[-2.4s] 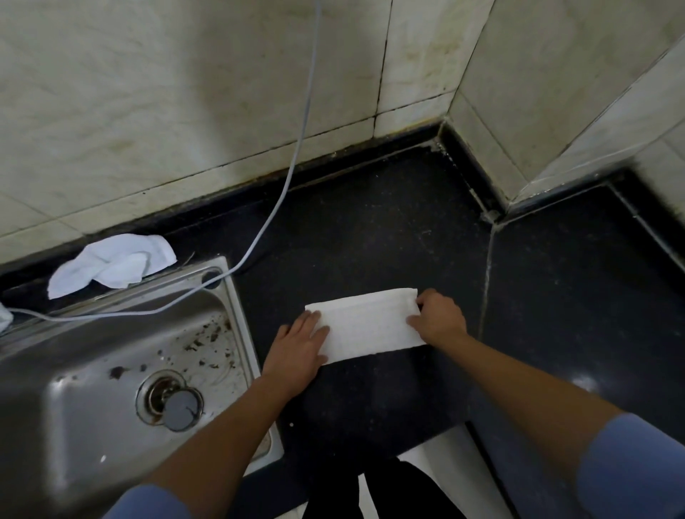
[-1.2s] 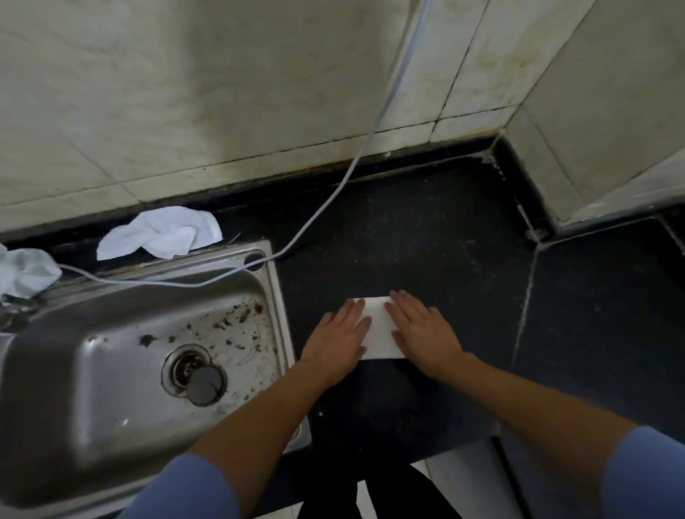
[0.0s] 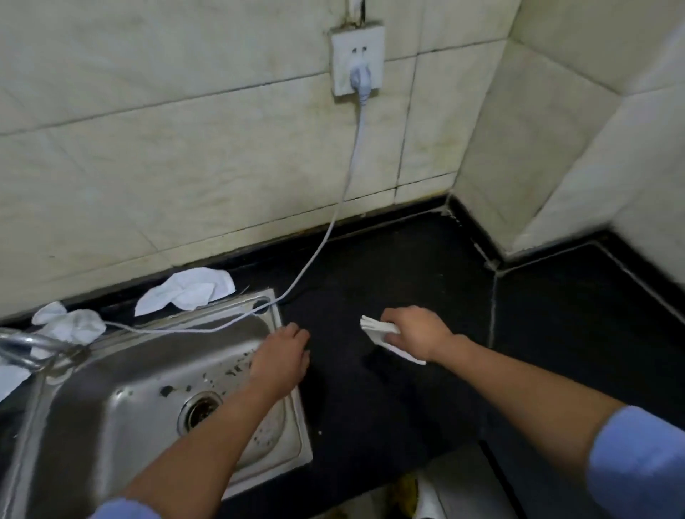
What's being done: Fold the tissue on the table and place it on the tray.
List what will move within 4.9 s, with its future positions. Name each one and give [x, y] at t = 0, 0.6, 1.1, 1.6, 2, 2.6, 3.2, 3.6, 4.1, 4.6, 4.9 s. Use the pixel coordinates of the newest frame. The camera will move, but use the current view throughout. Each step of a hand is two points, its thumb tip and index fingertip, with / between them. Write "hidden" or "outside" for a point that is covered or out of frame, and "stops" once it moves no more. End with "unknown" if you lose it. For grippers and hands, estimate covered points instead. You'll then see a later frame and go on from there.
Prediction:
white tissue: [385, 337] outside hidden hidden hidden hidden hidden hidden hidden hidden hidden
left hand: [307, 349]/[307, 338] [510, 461]/[515, 445] outside unknown
right hand: [384, 334]/[383, 325] outside unknown

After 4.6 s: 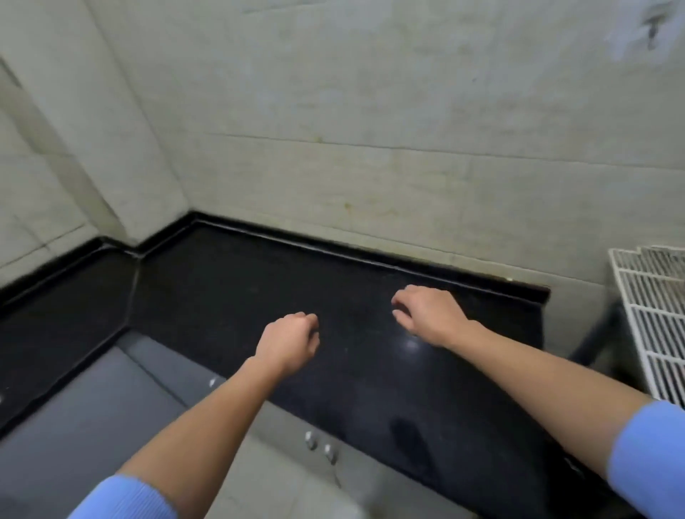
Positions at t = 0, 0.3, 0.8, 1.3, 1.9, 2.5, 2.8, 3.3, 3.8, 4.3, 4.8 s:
white tissue: outside outside outside outside outside outside outside outside [25, 327] [47, 328] [66, 322]
left hand: [317, 331]/[314, 329] [157, 380]/[158, 375] outside outside outside outside outside outside outside [22, 345]/[25, 348] [37, 348]/[41, 348]
right hand: [392, 308]/[391, 300] [240, 323]/[242, 315] [57, 337]/[53, 331] outside outside outside outside outside [44, 305]/[45, 309] [68, 302]/[75, 299] [90, 286]/[90, 289]

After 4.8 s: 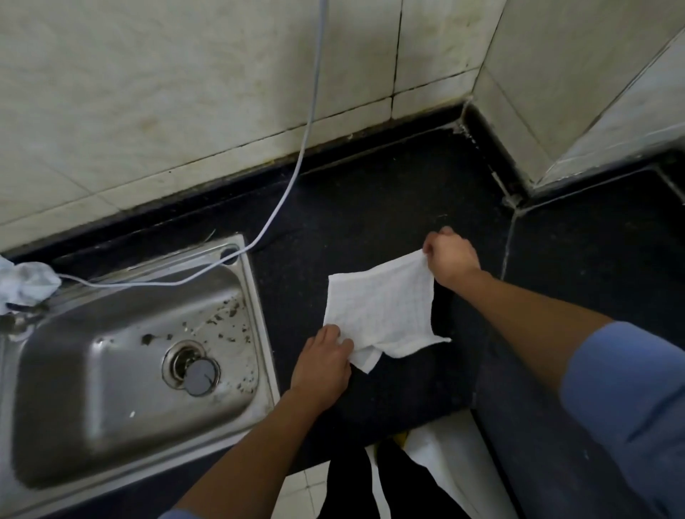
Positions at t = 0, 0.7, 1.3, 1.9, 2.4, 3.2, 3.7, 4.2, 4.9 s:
white tissue: [383, 308] [382, 320] [378, 343] [380, 321] [385, 316] [380, 320] [343, 325] [345, 325] [350, 328]
left hand: [346, 357]/[346, 350] [330, 403]/[338, 388] [339, 403]/[346, 399] [317, 305]/[324, 303] [337, 327]/[343, 317] [336, 344]/[344, 313] [281, 344]/[281, 332] [332, 342]/[333, 310] [286, 382]/[282, 362]
right hand: [436, 252]/[429, 250] [445, 355]/[444, 349] [446, 400]/[449, 402] [432, 286]/[429, 283] [422, 297]/[420, 289] [430, 313]/[436, 303] [335, 326]/[339, 321] [361, 335]/[357, 301] [349, 312]/[347, 288]

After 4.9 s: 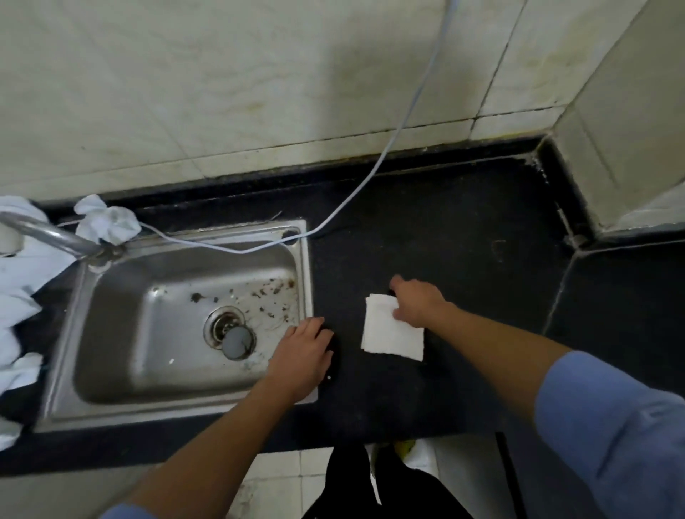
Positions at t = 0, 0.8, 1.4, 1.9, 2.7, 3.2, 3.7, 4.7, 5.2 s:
white tissue: [392, 327] [488, 416] outside hidden hidden hidden hidden hidden hidden
left hand: [326, 362]/[326, 343] [366, 347]/[370, 337] outside unknown
right hand: [395, 312]/[396, 290] [504, 418]/[516, 411] unknown

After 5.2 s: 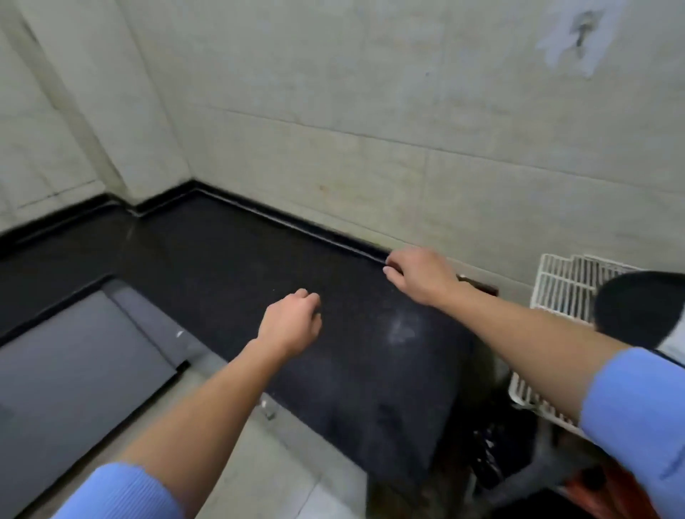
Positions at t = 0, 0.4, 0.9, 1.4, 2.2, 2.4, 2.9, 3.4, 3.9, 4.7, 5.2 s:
white tissue: hidden outside outside outside outside outside outside outside [22, 265] [41, 276] [55, 259]
left hand: [317, 311]/[315, 309] [6, 359]/[14, 350] outside outside outside outside outside outside [20, 266]/[30, 260] [13, 273]/[14, 269] [18, 257]/[13, 255]
right hand: [384, 265]/[388, 265] [108, 303]/[121, 299] outside outside outside outside outside outside [61, 252]/[70, 253] [58, 260]/[64, 257] [80, 236]/[81, 233]

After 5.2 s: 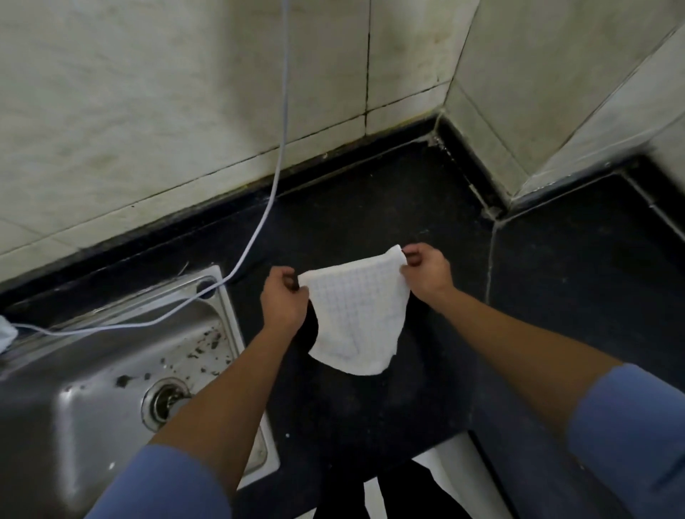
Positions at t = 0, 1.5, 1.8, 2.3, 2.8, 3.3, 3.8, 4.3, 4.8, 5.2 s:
white tissue: [358, 311] [373, 354] [379, 351] [381, 332] [376, 331] [375, 335] [342, 341] [327, 342] [338, 337] [342, 343]
left hand: [303, 291]/[294, 275] [327, 404]/[334, 400] [320, 352]/[324, 347] [326, 310]/[325, 309] [323, 375]/[325, 370] [325, 362]/[332, 331] [295, 353]/[299, 327] [285, 353]/[287, 331] [329, 358]/[332, 318] [288, 382]/[284, 357]
right hand: [405, 269]/[404, 252] [446, 419]/[443, 410] [446, 346]/[440, 340] [440, 307]/[440, 299] [415, 355]/[421, 357] [424, 332]/[443, 317] [370, 325]/[374, 317] [331, 333]/[336, 331] [365, 352]/[365, 311] [349, 320]/[347, 299]

